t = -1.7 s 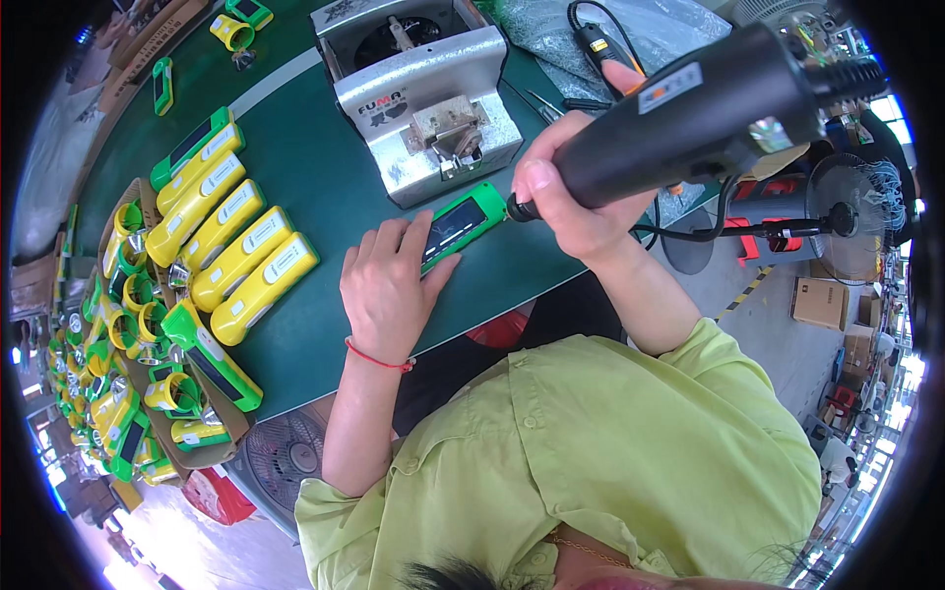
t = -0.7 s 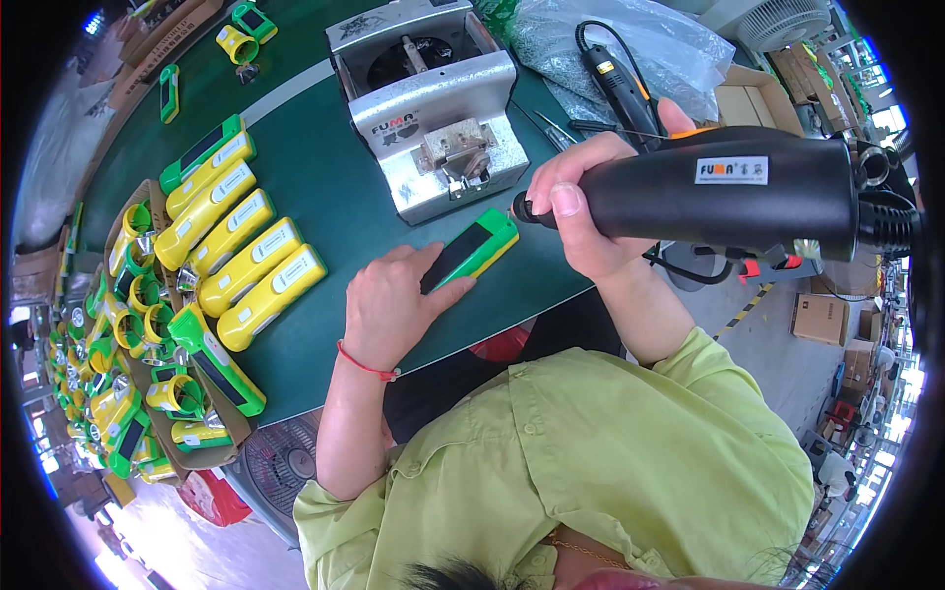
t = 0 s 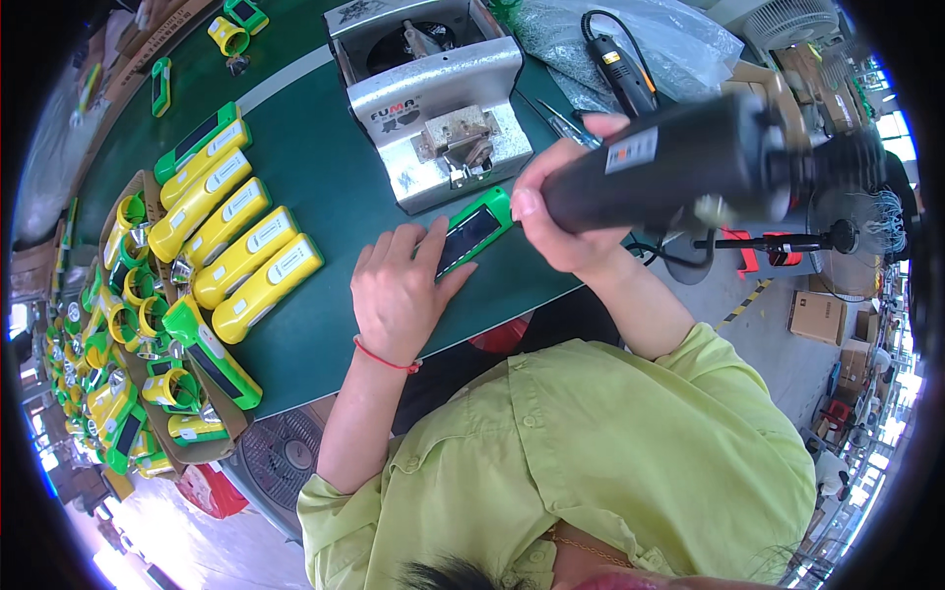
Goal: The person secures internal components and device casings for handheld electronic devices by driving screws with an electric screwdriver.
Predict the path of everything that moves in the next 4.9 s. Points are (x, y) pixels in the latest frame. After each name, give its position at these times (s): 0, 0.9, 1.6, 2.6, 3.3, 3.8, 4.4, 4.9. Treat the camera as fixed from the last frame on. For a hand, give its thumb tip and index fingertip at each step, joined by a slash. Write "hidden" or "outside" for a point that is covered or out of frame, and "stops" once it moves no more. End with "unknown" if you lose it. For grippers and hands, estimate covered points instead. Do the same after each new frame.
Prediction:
black electric screwdriver: (657, 165) (673, 42) (585, 45) (658, 92) (682, 124) (623, 76) (568, 74) (699, 78)
green and yellow solar flashlight: (459, 242) (492, 220) (500, 216) (477, 226) (478, 225) (486, 230) (477, 233) (491, 213)
left hand: (463, 269)/(442, 224) (469, 281)/(445, 214) (474, 265)/(450, 213) (491, 255)/(470, 220) (475, 256)/(462, 252) (481, 261)/(456, 221) (481, 262)/(457, 222) (458, 268)/(441, 221)
right hand: (514, 188)/(551, 129) (500, 78)/outside (481, 84)/(488, 81) (510, 136)/(536, 110) (514, 167)/(535, 166) (482, 133)/(543, 12) (441, 160)/(491, 78) (561, 76)/(582, 78)

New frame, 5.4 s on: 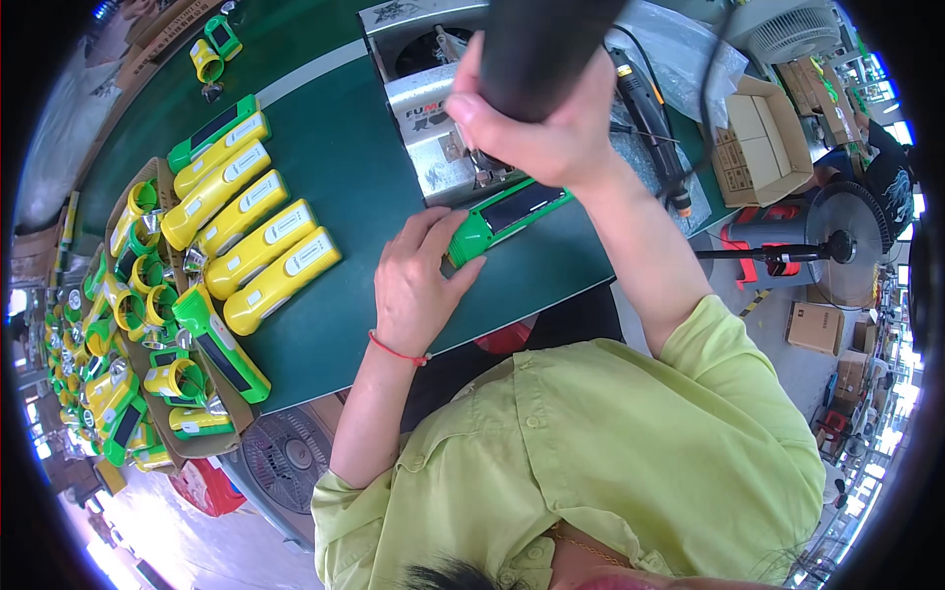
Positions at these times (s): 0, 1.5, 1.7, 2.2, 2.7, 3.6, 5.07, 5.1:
black electric screwdriver: (543, 44) (628, 174) (721, 133) (666, 147) (667, 149) (615, 32) (590, 99) (590, 104)
green and yellow solar flashlight: (511, 214) (474, 258) (384, 256) (266, 57) (245, 42) stops
green and yellow solar flashlight: (220, 344) (220, 344) (220, 344) (219, 344) (219, 345) (423, 266) (443, 265) (442, 264)
left hand: (473, 264)/(461, 217) (470, 280)/(456, 235) (345, 307)/(331, 253) (241, 88)/(231, 45) (250, 384)/(252, 366) (472, 267)/(457, 217) (501, 254)/(477, 217) (501, 255)/(477, 218)
right hand: (458, 103)/(475, 93) (493, 245)/(518, 153) (617, 166)/(677, 54) (569, 184)/(634, 87) (579, 186)/(645, 81) (506, 65)/(518, 57) (481, 159)/(513, 102) (478, 172)/(507, 110)

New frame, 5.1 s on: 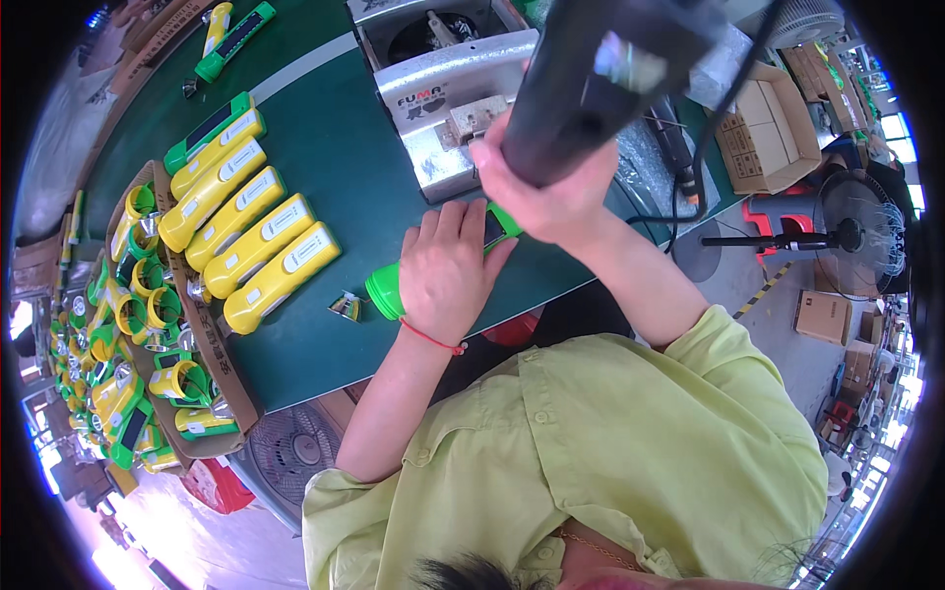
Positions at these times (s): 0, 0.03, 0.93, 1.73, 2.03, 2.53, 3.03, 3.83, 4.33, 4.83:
black electric screwdriver: (591, 81) (591, 86) (694, 59) (759, 163) (756, 159) (729, 117) (641, 83) (710, 126) (664, 196) (763, 166)
green and yellow solar flashlight: (443, 258) (442, 257) (473, 238) (446, 259) (462, 239) (451, 247) (451, 247) (449, 256) (452, 261) (511, 244)
left hand: (504, 245)/(478, 208) (504, 246)/(478, 208) (497, 234)/(466, 192) (428, 293)/(409, 245) (465, 281)/(451, 229) (506, 256)/(501, 239) (410, 250)/(391, 221) (416, 311)/(400, 262) (418, 310)/(401, 262) (475, 293)/(446, 263)
right hand: (477, 147)/(508, 87) (475, 161)/(502, 95) (589, 71)/outside (654, 179)/(683, 167) (637, 181)/(687, 151) (569, 174)/(651, 90) (508, 135)/(573, 55) (564, 152)/(589, 117) (518, 204)/(578, 156) (617, 205)/(672, 62)

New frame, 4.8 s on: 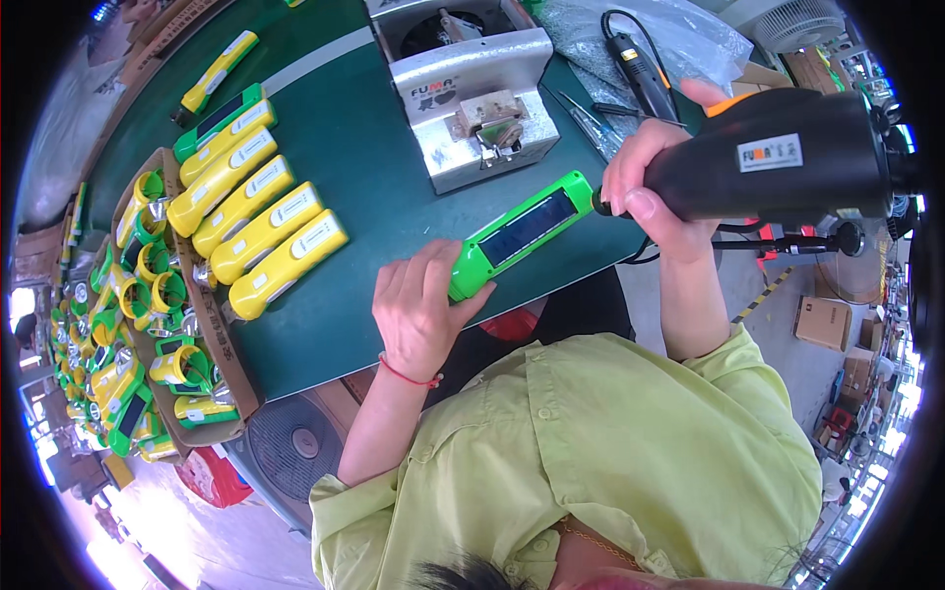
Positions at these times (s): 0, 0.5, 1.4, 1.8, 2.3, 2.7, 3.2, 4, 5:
black electric screwdriver: (760, 159) (765, 181) (774, 164) (689, 32) (583, 26) (681, 95) (651, 145) (725, 128) (773, 242)
left hand: (482, 283)/(455, 251) (493, 281)/(473, 239) (493, 281)/(480, 237) (504, 286)/(468, 226) (506, 270)/(480, 223) (506, 278)/(481, 233) (504, 271)/(477, 228) (431, 233)/(418, 222) (508, 269)/(528, 290)
right hand: (622, 195)/(675, 62) (650, 189)/(711, 88) (683, 232)/(658, 81) (558, 55)/outside (504, 70)/(510, 70) (542, 146)/(608, 36) (497, 204)/(538, 110) (607, 171)/(655, 62) (655, 247)/(655, 202)

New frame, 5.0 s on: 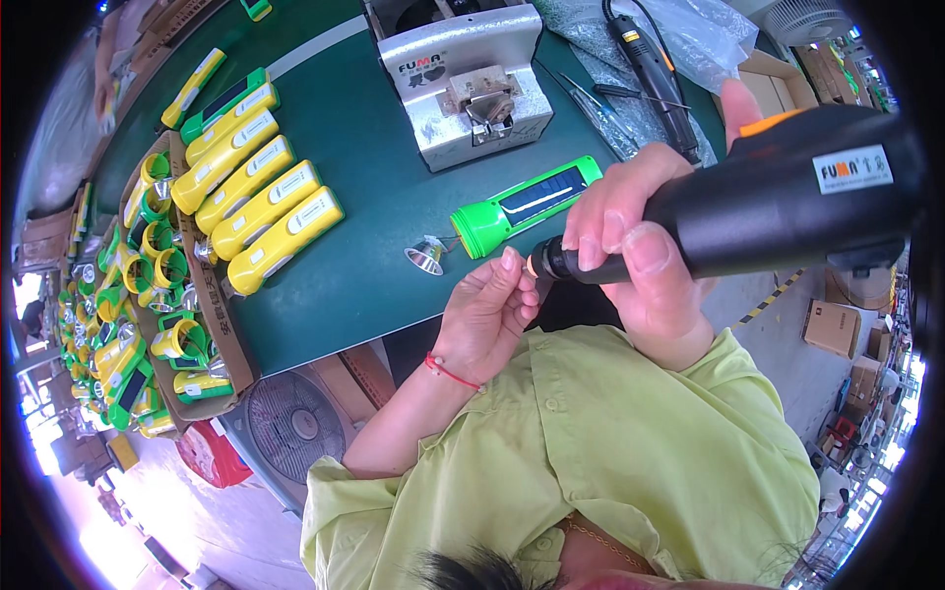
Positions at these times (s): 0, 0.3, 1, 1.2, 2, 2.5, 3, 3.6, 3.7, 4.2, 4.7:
black electric screwdriver: (768, 204) (765, 198) (682, 241) (652, 236) (682, 55) (720, 105) (742, 48) outside outside (605, 21) (600, 53)
green and yellow solar flashlight: (527, 205) (527, 205) (511, 211) (514, 214) (227, 51) (232, 25) stops
green and yellow solar flashlight: hidden hidden hidden outside outside outside (240, 136) (444, 223) (428, 221) (448, 226) (450, 228)
left hand: (498, 246)/(518, 269) (515, 273)/(524, 277) (498, 258)/(488, 216) (496, 256)/(487, 217) (231, 80)/(207, 82) outside (160, 200)/(198, 152) (459, 237)/(448, 192) (477, 234)/(466, 187) (500, 228)/(485, 178) (502, 228)/(485, 185)
right hand: (632, 207)/(633, 162) (582, 199)/(591, 173) (529, 235)/(590, 168) (518, 245)/(561, 159) (597, 87)/(644, 12) (627, 99)/(703, 63) (607, 79)/outside (512, 19)/outside (491, 22)/outside (496, 68)/outside (479, 130)/(522, 56)

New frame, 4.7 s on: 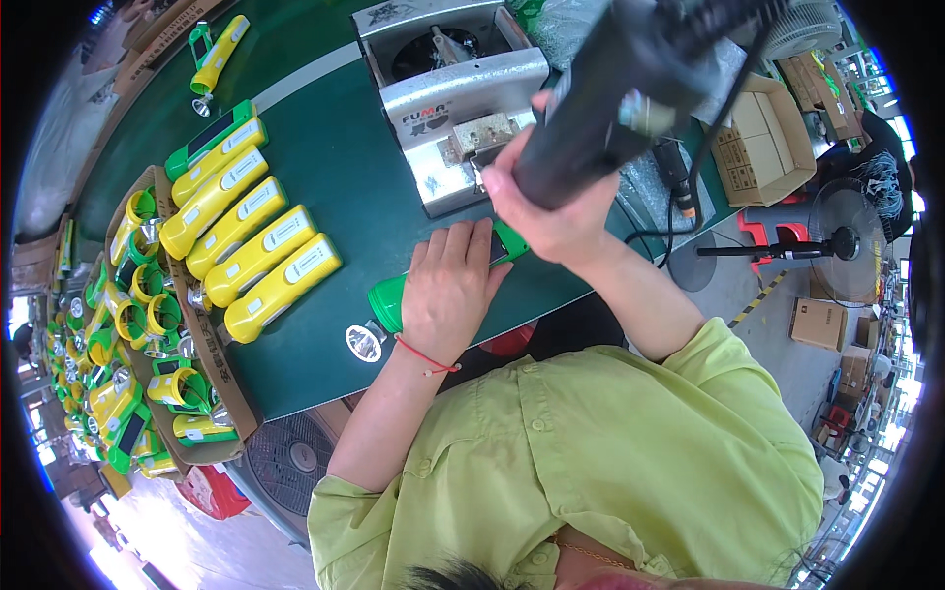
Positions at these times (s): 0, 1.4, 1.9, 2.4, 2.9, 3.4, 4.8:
black electric screwdriver: (605, 103) (699, 148) (654, 201) (647, 82) (623, 41) (551, 36) (539, 82)
green and yellow solar flashlight: (449, 273) hidden (446, 267) (466, 244) (500, 230) (509, 225) (510, 225)
right hand: (483, 183)/(526, 106) (568, 168)/(643, 74) (512, 223)/(564, 166) (538, 159)/(566, 79) (501, 83)/(513, 44) (461, 69)/(509, 19) (441, 172)/(485, 83)

